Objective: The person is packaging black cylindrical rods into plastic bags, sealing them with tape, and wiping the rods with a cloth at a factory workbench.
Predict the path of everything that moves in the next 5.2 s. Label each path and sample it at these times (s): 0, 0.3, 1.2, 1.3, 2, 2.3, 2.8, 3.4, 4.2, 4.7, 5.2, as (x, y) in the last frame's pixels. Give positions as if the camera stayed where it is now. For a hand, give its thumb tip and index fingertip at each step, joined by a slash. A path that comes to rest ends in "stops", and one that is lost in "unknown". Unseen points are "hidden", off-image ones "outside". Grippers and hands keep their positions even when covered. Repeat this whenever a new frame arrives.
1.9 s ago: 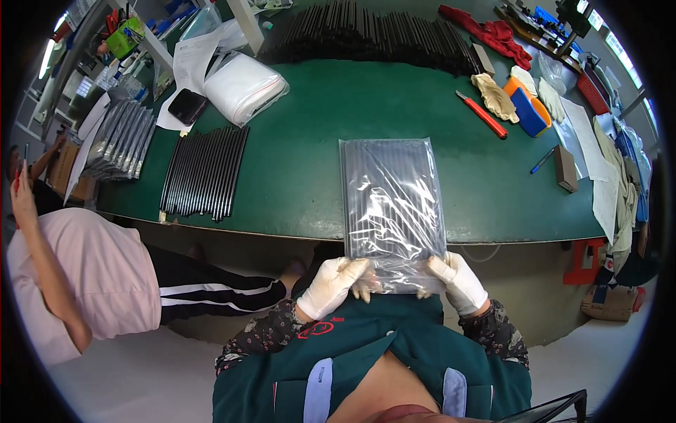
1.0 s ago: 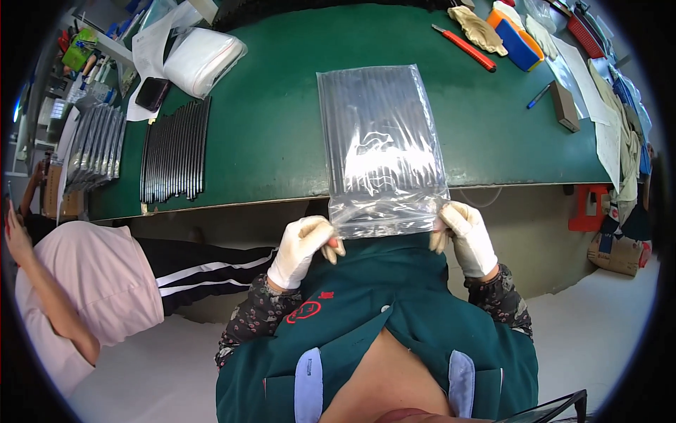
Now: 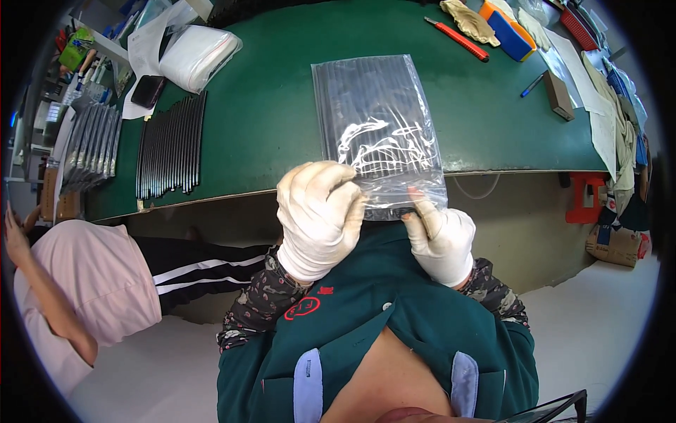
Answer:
blue and orange tape dispenser: (508, 32) (508, 32) (508, 32) (508, 32) (508, 32) (508, 32) (508, 32) (515, 16) (439, 113) (476, 123) (479, 106)
left hand: (355, 200)/(354, 190) (351, 183)/(351, 170) (336, 216)/(346, 216) (328, 243)/(329, 241) (355, 210)/(361, 224) (347, 183)/(365, 201) (317, 237)/(317, 256) (295, 148)/(292, 145) (376, 71)/(376, 77) (204, 67)/(215, 77) (191, 66)/(200, 75)
right hand: (407, 214)/(410, 186) (411, 190)/(405, 172) (432, 214)/(431, 211) (462, 218)/(463, 212) (424, 195)/(425, 222) (431, 179)/(424, 205) (481, 179)/(476, 191) (522, 32)/(527, 13) (463, 162)/(469, 59) (500, 160)/(486, 108) (492, 157)/(491, 90)

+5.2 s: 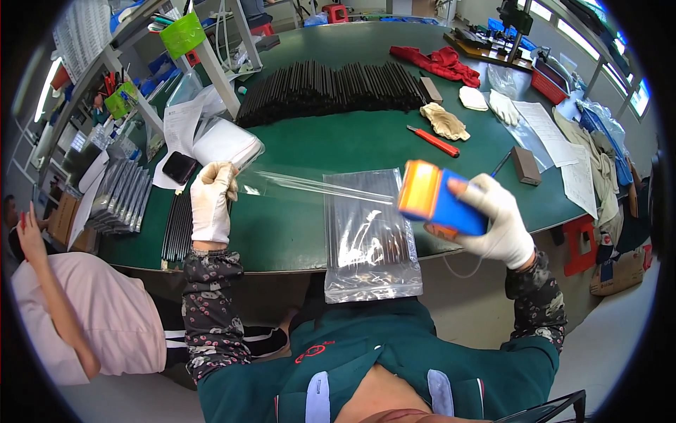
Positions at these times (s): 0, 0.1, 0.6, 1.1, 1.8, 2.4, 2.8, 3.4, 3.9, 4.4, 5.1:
clear plastic bag of black rods: (370, 235) (370, 235) (370, 235) (370, 235) (370, 235) (370, 235) (370, 235) (370, 235) (368, 237) (371, 254) (370, 246)
blue and orange tape dispenser: (441, 201) (429, 214) (430, 111) (489, 138) (473, 138) stops
strip of clear tape: (317, 188) (307, 185) hidden hidden (357, 309) (373, 303) (370, 301) (373, 301) (376, 301) (377, 320) (376, 302)
left hand: (228, 163)/(234, 171) (221, 160)/(227, 169) (381, 190)/(387, 184) (337, 173)/(359, 151) (288, 320)/(302, 305) (305, 313)/(319, 304) (302, 311)/(320, 299) (262, 309)/(219, 271) (333, 284)/(344, 281) (334, 316)/(331, 310) (321, 291)/(315, 292)
right hand: (456, 238)/(444, 189) (454, 238)/(426, 213) (434, 131)/(437, 102) (431, 126)/(436, 99) (437, 308)/(435, 305) (427, 296)/(434, 297) (434, 292)/(437, 294) (458, 298)/(467, 266) (412, 278)/(410, 279) (419, 309)/(421, 301) (429, 277)/(436, 282)

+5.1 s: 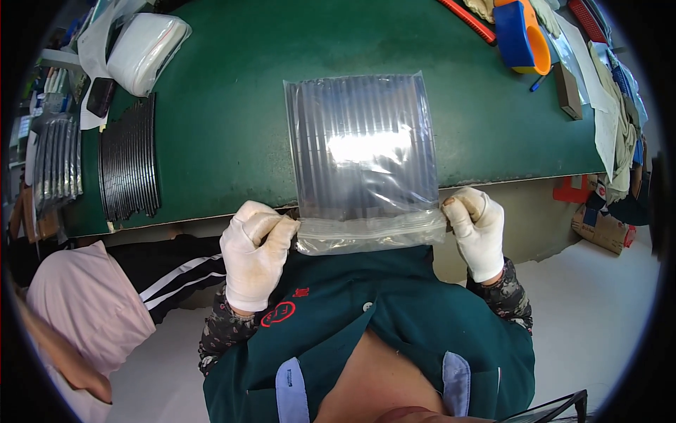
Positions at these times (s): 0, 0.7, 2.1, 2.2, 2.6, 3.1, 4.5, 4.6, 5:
clear plastic bag of black rods: (362, 161) (361, 159) (378, 150) (377, 148) (380, 147) (379, 154) (87, 168) (90, 162) (92, 167)
left hand: (293, 224)/(284, 226) (296, 217)/(303, 227) (352, 237)/(371, 211) (350, 234)/(363, 209) (368, 212)/(384, 201) (370, 215)/(384, 187) (72, 214)/(83, 187) (76, 212)/(88, 188) (88, 202)/(90, 191)
right hand: (440, 206)/(447, 212) (442, 190)/(431, 201) (425, 208)/(422, 202) (439, 198)/(433, 197) (437, 204)/(417, 187) (430, 197)/(414, 169) (92, 182)/(94, 186) (98, 184)/(101, 186) (101, 190)/(109, 185)

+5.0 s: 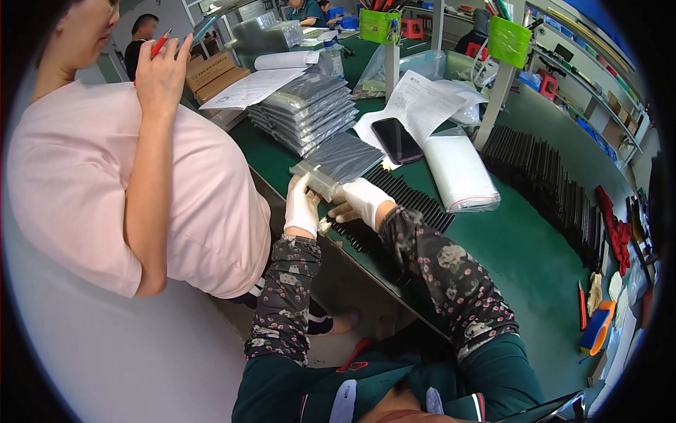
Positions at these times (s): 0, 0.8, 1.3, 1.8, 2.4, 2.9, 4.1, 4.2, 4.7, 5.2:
clear plastic bag of black rods: (338, 164) (332, 162) (313, 158) (307, 158) (305, 166) (295, 170) (350, 168) stops
bunch of black rods: (560, 201) (560, 201) (560, 201) (560, 201) (560, 201) (557, 215) (564, 239) (563, 235) (559, 231) (541, 288)
beige cloth: (595, 291) (595, 291) (595, 291) (600, 294) (605, 302) stops
red utility knife: (582, 307) (582, 307) (582, 307) (591, 298) (594, 306) (596, 313) stops
left hand: (305, 172)/(306, 165) (305, 173)/(291, 164) (291, 165)/(279, 159) (286, 168)/(275, 162) (283, 181)/(274, 173) (279, 187)/(271, 178) (474, 201)/(477, 180) (523, 223)/(520, 208) (559, 240)/(542, 243) (543, 305)/(520, 301)
right hand: (334, 190)/(333, 191) (533, 405)/(544, 392) (532, 347)/(547, 324) (578, 313)/(583, 305) (577, 220)/(581, 211) (559, 182)/(564, 182) (576, 247)/(569, 250) (569, 241)/(564, 244) (556, 238)/(556, 247) (544, 302)/(542, 305)

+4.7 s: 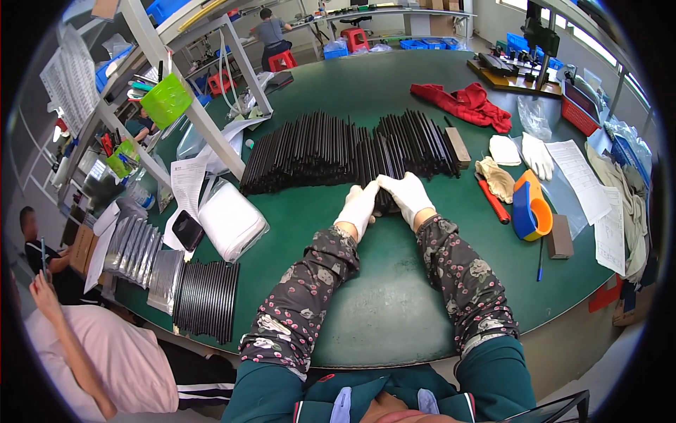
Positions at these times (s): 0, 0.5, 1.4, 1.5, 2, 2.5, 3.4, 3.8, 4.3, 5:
bunch of black rods: (380, 169) (394, 239) (381, 301) (379, 302) (385, 304) (389, 291) (400, 292) (402, 291) (407, 304) (407, 304)
single black rod: hidden (380, 201) (359, 235) (359, 235) (359, 235) (359, 235) (359, 235) (359, 235) (357, 229) (354, 260)
left hand: (378, 181)/(371, 196) (396, 260)/(377, 269) (304, 306)/(289, 283) (310, 309)/(297, 274) (366, 334)/(385, 293) (438, 343)/(465, 308) (454, 350)/(476, 305) (481, 347)/(508, 303) (361, 222)/(347, 214) (358, 247)/(348, 253)
right hand: (377, 180)/(397, 181) (398, 255)/(411, 251) (466, 283)/(482, 291) (473, 277)/(487, 285) (486, 275)/(493, 283) (516, 265)/(521, 271) (495, 261)/(501, 262) (512, 256)/(516, 256) (518, 252)/(523, 254) (521, 251)/(525, 252)

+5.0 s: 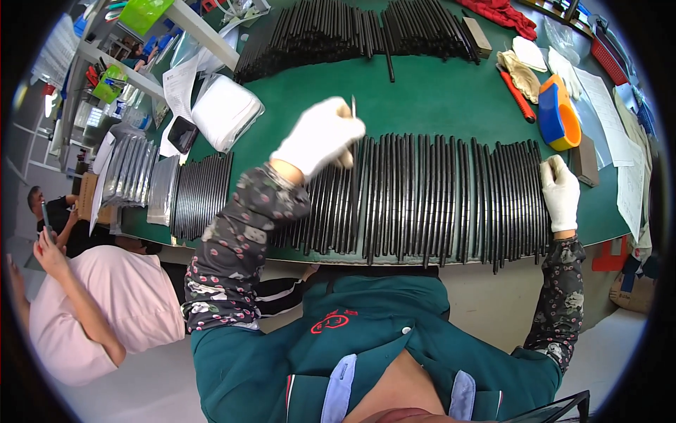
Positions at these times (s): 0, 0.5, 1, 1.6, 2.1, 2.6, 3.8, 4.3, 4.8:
bunch of black rods: (414, 199) (411, 195) (405, 191) (376, 196) (369, 205) (384, 202) (404, 197) (387, 196) (359, 215)
beige cloth: (520, 75) (520, 75) (520, 75) (520, 75) (520, 75) (520, 75) (518, 53) (433, 59) (280, 185)
left hand: (359, 121)/(349, 129) (333, 197)/(343, 156) (344, 201)/(345, 154) (321, 271)/(305, 199) (333, 278)/(328, 218) (331, 283)/(330, 221) (336, 267)/(334, 216) (336, 254)/(331, 205) (288, 191)/(284, 162)
right hand: (543, 163)/(547, 165) (545, 161)/(548, 162) (469, 139)/(470, 127) (290, 118)/(285, 123) (265, 135)/(258, 146) (313, 110)/(299, 122) (520, 52)/(524, 49) (451, 47)/(430, 39) (325, 157)/(326, 128)

